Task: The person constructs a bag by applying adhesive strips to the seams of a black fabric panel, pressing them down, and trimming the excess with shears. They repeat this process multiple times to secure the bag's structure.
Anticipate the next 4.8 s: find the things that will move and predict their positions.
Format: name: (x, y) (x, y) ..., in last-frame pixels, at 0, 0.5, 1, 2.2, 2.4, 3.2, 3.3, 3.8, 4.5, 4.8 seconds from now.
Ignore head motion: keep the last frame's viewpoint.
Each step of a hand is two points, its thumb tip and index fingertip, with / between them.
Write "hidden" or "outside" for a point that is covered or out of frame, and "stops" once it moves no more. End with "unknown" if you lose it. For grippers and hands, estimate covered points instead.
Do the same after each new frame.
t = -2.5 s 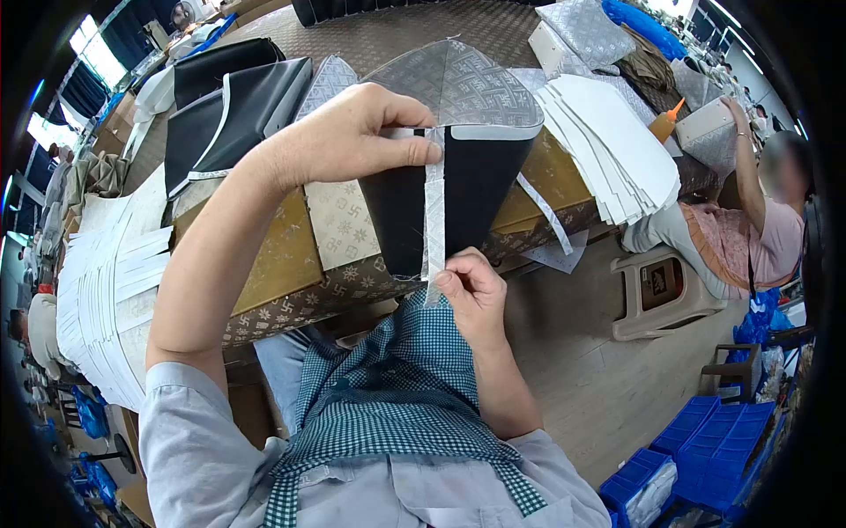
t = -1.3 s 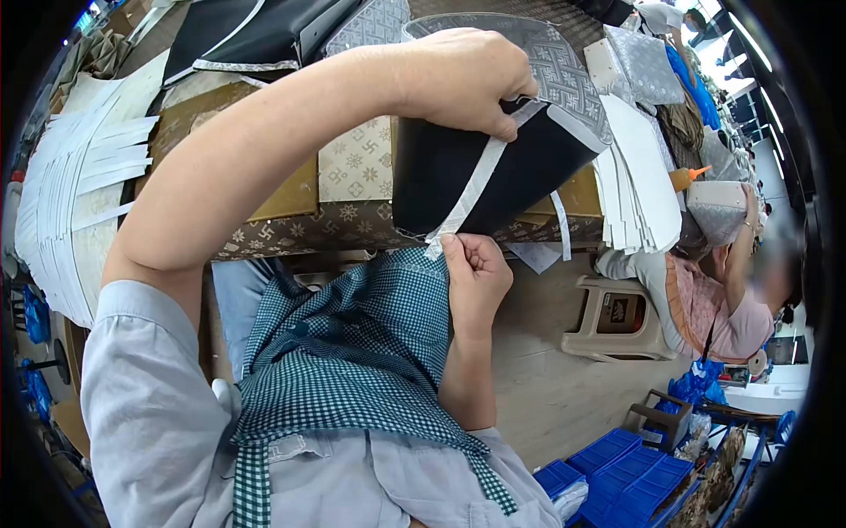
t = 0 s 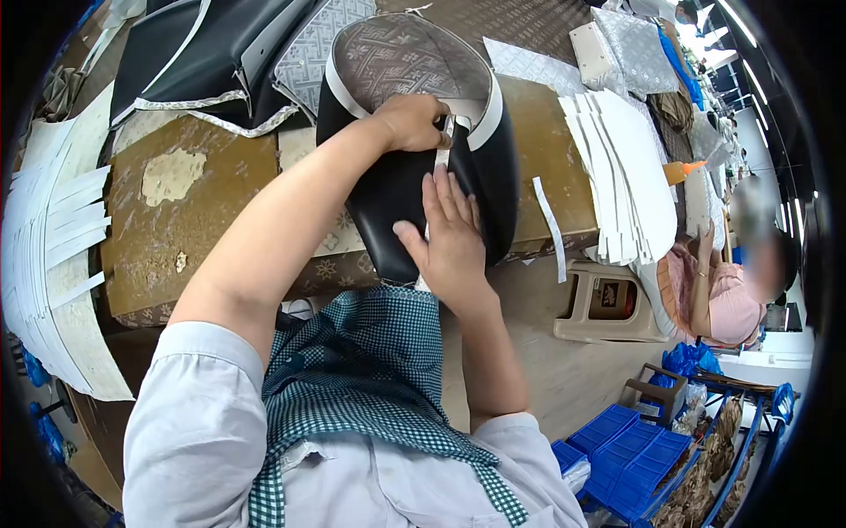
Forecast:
black bag with gray lining: (416, 152) (417, 151) (360, 155) (525, 35) stops
black bag with gray lining: (218, 55) (218, 55) (218, 55) (218, 55) (218, 55) (215, 32) (198, 35) (152, 183) (139, 203) (140, 203)
silver patterned adhesive strip: (440, 165) (438, 203) (517, 458) hidden hidden hidden hidden hidden hidden hidden
silver patterned adhesive strip: (551, 228) (551, 228) (551, 228) (552, 228) (552, 227) (537, 211) (528, 214) (356, 291) (246, 283) (245, 278)
left hand: (446, 145)/(446, 124) (445, 130)/(441, 112) (537, 436)/(542, 411) (206, 347)/(200, 325) (169, 247)/(166, 220) (134, 61)/(135, 69) (120, 24)/(125, 29) (163, 210)/(147, 172) (133, 279)/(124, 264) (133, 284)/(126, 263)
right hand: (397, 229)/(431, 180) (417, 335)/(425, 306) (403, 406)/(502, 324) (521, 155)/(539, 122) (574, 228)/(577, 221) (550, 234)/(557, 239) (537, 239)/(543, 245) (352, 329)/(360, 328) (240, 325)/(251, 324) (232, 316)/(245, 315)

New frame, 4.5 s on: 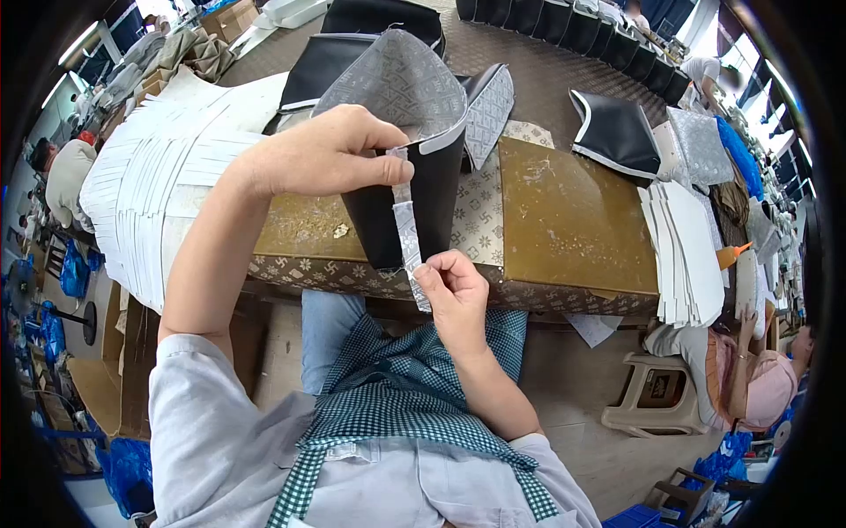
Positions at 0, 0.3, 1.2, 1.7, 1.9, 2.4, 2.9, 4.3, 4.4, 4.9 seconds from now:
black bag with gray lining: (397, 152) (397, 152) (404, 158) (406, 162) (405, 167) (397, 181) (391, 186) (387, 194) (420, 193) (381, 164)
silver patterned adhesive strip: (411, 255) (408, 251) (408, 217) (403, 199) (400, 192) (397, 194) (390, 173) hidden hidden hidden
left hand: (412, 179)/(384, 175) (411, 181)/(386, 175) (404, 176)/(398, 152) (404, 155)/(401, 132) (400, 146)/(395, 129) (398, 168)/(402, 145) (396, 170)/(402, 153) (268, 50)/(284, 19) (292, 37)/(315, 14) (357, 75)/(361, 53)
right hand: (418, 267)/(423, 273) (412, 260)/(417, 266) (415, 261)/(416, 262) (417, 248)/(419, 254) (415, 247)/(423, 253) (397, 268)/(400, 238) (379, 236)/(395, 195) (459, 288)/(479, 248) (453, 304)/(482, 252) (433, 275)/(467, 226)

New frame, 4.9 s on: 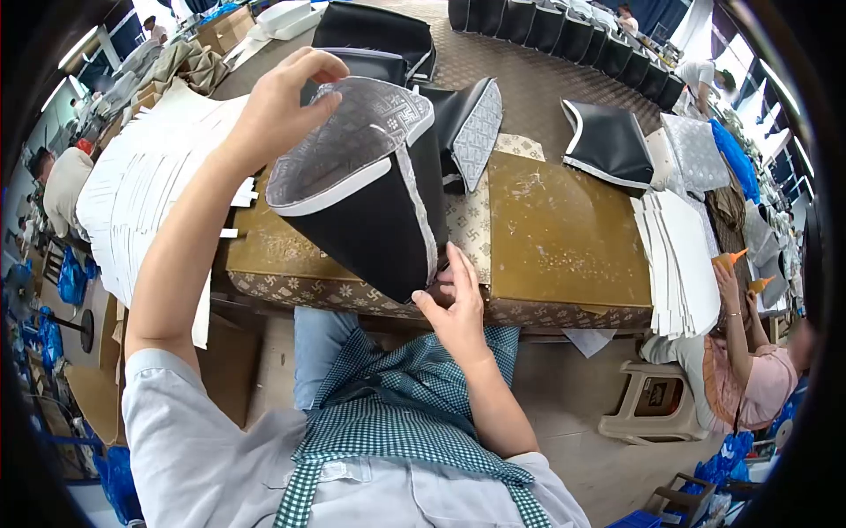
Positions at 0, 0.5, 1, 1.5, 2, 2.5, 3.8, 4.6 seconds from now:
black bag with gray lining: (364, 185) (362, 187) (362, 187) (362, 187) (362, 187) (362, 187) (337, 212) (338, 213)
silver patterned adhesive strip: (229, 234) (223, 233) (130, 207) (131, 232) (100, 218) (162, 264) (376, 289) (356, 299)
left hand: (336, 97)/(339, 74) (226, 237)/(230, 218) (121, 191)/(125, 182) (123, 235)/(124, 222) (66, 212)/(70, 201) (127, 250)/(153, 226) (324, 210)/(310, 211) (339, 253)/(321, 222)
right hand: (418, 295)/(451, 245) (440, 288)/(456, 255) (369, 326)/(364, 311) (213, 312)/(206, 281) (219, 283)/(212, 275) (256, 299)/(253, 294) (377, 298)/(380, 300) (352, 288)/(357, 298)

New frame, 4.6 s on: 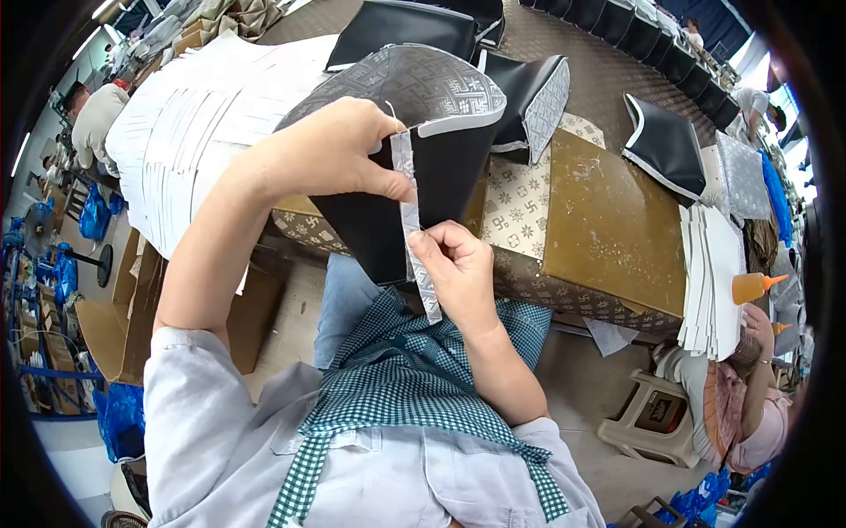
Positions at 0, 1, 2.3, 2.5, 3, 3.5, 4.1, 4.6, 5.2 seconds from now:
black bag with gray lining: (403, 158) (402, 175) (403, 179) (396, 180) (417, 205) (475, 235) (586, 204) (646, 137) (646, 137)
silver patterned adhesive strip: (416, 251) (404, 201) (399, 184) (405, 203) (433, 263) (582, 360) hidden hidden hidden
left hand: (412, 196)/(393, 161) (395, 142)/(387, 118) (397, 153)/(393, 141) (398, 155)/(401, 134) (432, 257)/(417, 226) (615, 342)/(605, 314) (533, 350)/(550, 337) (447, 148)/(452, 135) (485, 61)/(484, 65)
right hand: (411, 239)/(414, 250) (415, 261)/(430, 270) (385, 277)/(395, 218) (396, 319)/(401, 266) (476, 313)/(466, 281) (514, 385)/(539, 329) (655, 325)/(665, 308) (663, 234)/(683, 241) (641, 245)/(652, 234)

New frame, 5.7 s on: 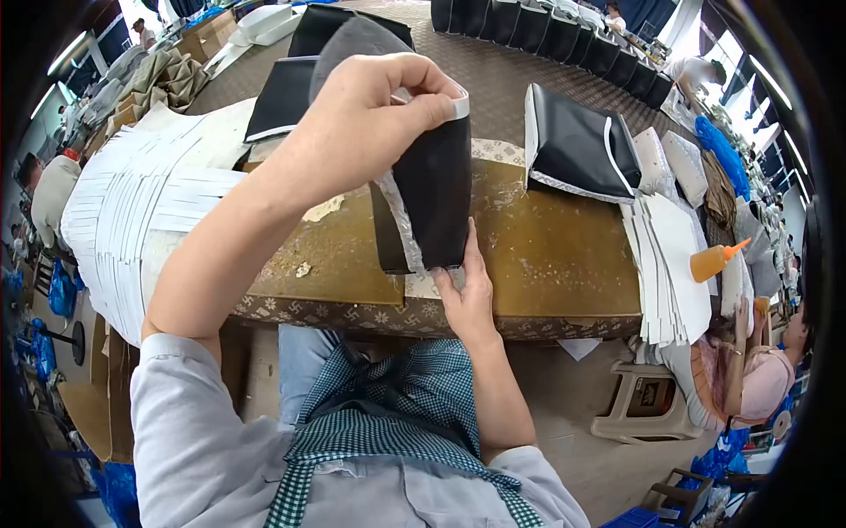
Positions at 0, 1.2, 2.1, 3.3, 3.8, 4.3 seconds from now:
black bag with gray lining: (416, 165) (344, 175) stops
silver patterned adhesive strip: hidden (181, 226) (201, 200) (107, 216) (134, 259) (339, 347)
silver patterned adhesive strip: hidden (169, 228) (197, 205) (102, 219) (113, 266) (342, 355)
left hand: (450, 108)/(447, 108) (206, 251)/(207, 217) (198, 213)/(198, 209) (76, 221)/(76, 220) (101, 260)/(109, 247) (329, 332)/(335, 322)
right hand: (436, 271)/(472, 222) (347, 340)/(340, 329) (214, 253)/(211, 225) (201, 268)/(196, 236) (199, 257)/(197, 244) (350, 358)/(364, 356)

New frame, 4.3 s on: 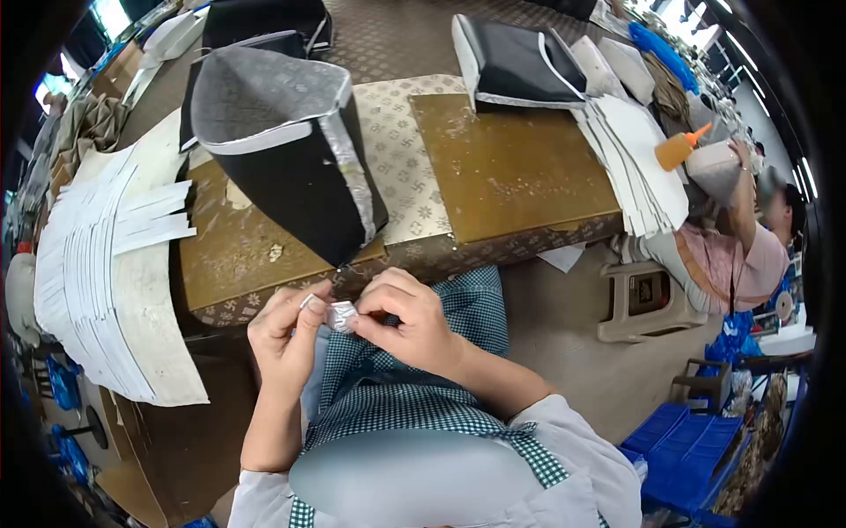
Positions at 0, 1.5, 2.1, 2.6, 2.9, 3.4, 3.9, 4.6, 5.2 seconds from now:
black bag with gray lining: (291, 152) (291, 152) (293, 154) (293, 156) (300, 156) (302, 159) (302, 162) (306, 177) (298, 188)
silver patterned adhesive strip: (337, 314) (372, 299) (381, 215) (355, 178) (365, 180) (354, 182) (330, 174) (311, 187) (307, 183)
silver patterned adhesive strip: (342, 322) (533, 220) stops
left hand: (322, 302)/(324, 290) (354, 292)/(355, 265) (347, 128)/(315, 111) (365, 153)/(326, 128) (357, 161)/(335, 115) (343, 147)/(327, 102) (307, 125)/(299, 93) (288, 161)/(279, 137) (294, 167)/(283, 140)
right hand: (352, 322)/(366, 314) (399, 316)/(401, 296) (392, 237)/(402, 235) (370, 217)/(378, 215) (374, 212)/(378, 215) (375, 232)/(379, 236) (361, 229)/(370, 233) (349, 260)/(344, 218) (339, 282)/(334, 221)

